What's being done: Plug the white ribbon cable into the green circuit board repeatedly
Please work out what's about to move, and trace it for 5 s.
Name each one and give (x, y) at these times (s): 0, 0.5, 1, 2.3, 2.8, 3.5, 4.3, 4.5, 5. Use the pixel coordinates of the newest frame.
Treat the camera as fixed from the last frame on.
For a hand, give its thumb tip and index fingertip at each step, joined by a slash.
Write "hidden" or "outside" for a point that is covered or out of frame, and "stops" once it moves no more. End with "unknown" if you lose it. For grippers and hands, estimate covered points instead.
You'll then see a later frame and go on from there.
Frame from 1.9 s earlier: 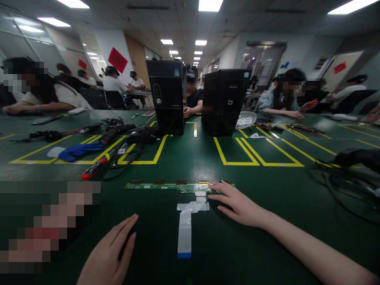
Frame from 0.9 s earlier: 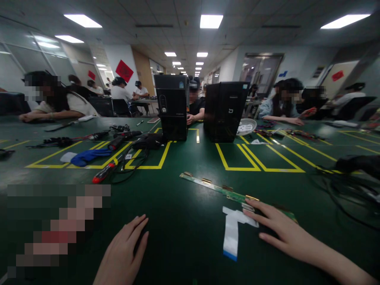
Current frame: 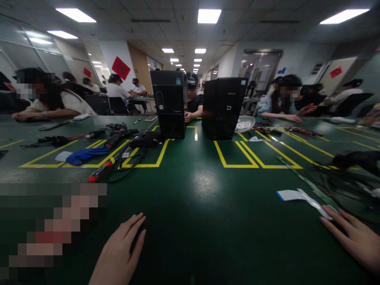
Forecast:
long green circuit board: (310, 185) (312, 187) (312, 187) (312, 187) (277, 189) (246, 191) (187, 188) stops
white ribbon cable with blue tip: (300, 196) (298, 205) (297, 216) (178, 230) stops

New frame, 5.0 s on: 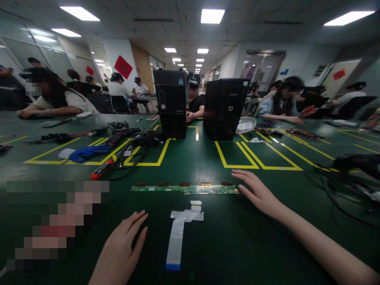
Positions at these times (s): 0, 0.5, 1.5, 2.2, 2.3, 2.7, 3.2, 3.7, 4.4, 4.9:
white ribbon cable with blue tip: (178, 228) (180, 218) (199, 215) (201, 214) (201, 215) (201, 214) (200, 214) (201, 213) (200, 213) (195, 219)
left hand: (145, 230)/(147, 215) (198, 241)/(203, 220) (206, 230)/(212, 211) (205, 229)/(211, 210) (205, 228)/(212, 210) (204, 229)/(213, 210) (203, 228)/(212, 209) (203, 226)/(212, 208) (205, 227)/(210, 207) (203, 221)/(211, 206)
right hand: (238, 187)/(230, 176) (226, 185)/(220, 184) (220, 199)/(211, 193) (220, 208)/(211, 195) stops

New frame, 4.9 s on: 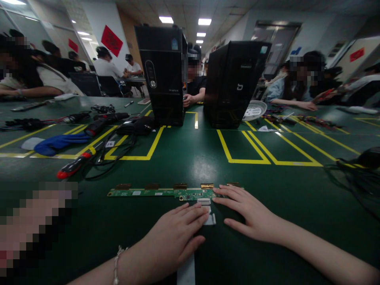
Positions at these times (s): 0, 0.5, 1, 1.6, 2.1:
white ribbon cable with blue tip: (191, 231) (191, 232) (191, 232) (187, 240) (186, 240)
left hand: (202, 239)/(212, 216) (202, 238)/(211, 214) (199, 231)/(212, 214) (170, 225)/(179, 220) (129, 246)/(136, 225)
right hand: (225, 222)/(213, 201) (225, 222)/(213, 201) (225, 223)/(212, 201) (226, 220)/(213, 201) (225, 214)/(208, 208)

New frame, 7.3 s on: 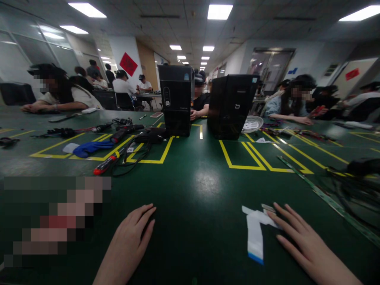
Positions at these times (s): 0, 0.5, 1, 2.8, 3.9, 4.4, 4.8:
long green circuit board: (316, 189) (316, 189) (316, 189) hidden (185, 188) stops
white ribbon cable with blue tip: (255, 226) (193, 230) (190, 234) (190, 234) (190, 234) (192, 233) (198, 222)
left hand: (153, 221)/(155, 208) (153, 220)/(155, 209) (152, 221)/(154, 208) (153, 221)/(155, 209) (153, 219)/(156, 206) (215, 236)/(220, 220) (211, 231)/(212, 215)
right hand: (279, 236)/(269, 213) (215, 243)/(205, 209) (213, 239)/(203, 208) unknown

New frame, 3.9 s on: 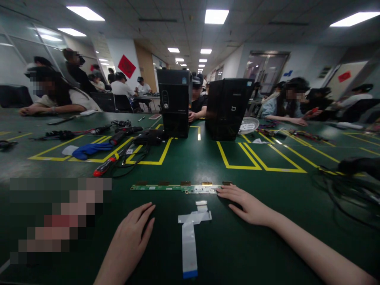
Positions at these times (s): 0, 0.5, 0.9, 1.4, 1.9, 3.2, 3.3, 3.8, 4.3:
white ribbon cable with blue tip: (188, 232) (190, 231) (197, 221) (200, 222) stops
left hand: (153, 218)/(155, 206) (212, 233)/(217, 218) (209, 228)/(210, 213) (209, 239)/(213, 216) (210, 244)/(215, 216) (215, 245)/(214, 212) (214, 245)/(214, 212) (217, 247)/(212, 213) (217, 248)/(212, 211)
right hand: (230, 205)/(217, 196) (230, 205)/(217, 196) (219, 209)/(211, 193) (221, 213)/(213, 196) (223, 219)/(213, 198) stops

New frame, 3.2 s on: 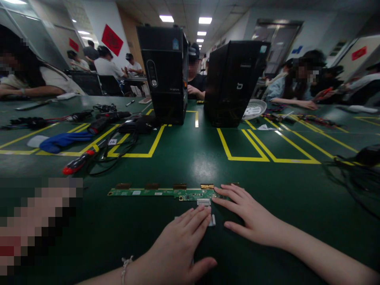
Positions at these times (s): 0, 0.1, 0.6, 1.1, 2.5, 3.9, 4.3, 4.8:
white ribbon cable with blue tip: (198, 223) (198, 223) (198, 223) (198, 223) (198, 222) (197, 223) (187, 241) (185, 239)
left hand: (215, 265)/(213, 218) (214, 265)/(213, 218) (218, 268)/(212, 218) (218, 268)/(212, 216) (216, 256)/(212, 214) (218, 258)/(214, 215) (203, 220)/(206, 197) (128, 241)/(132, 219)

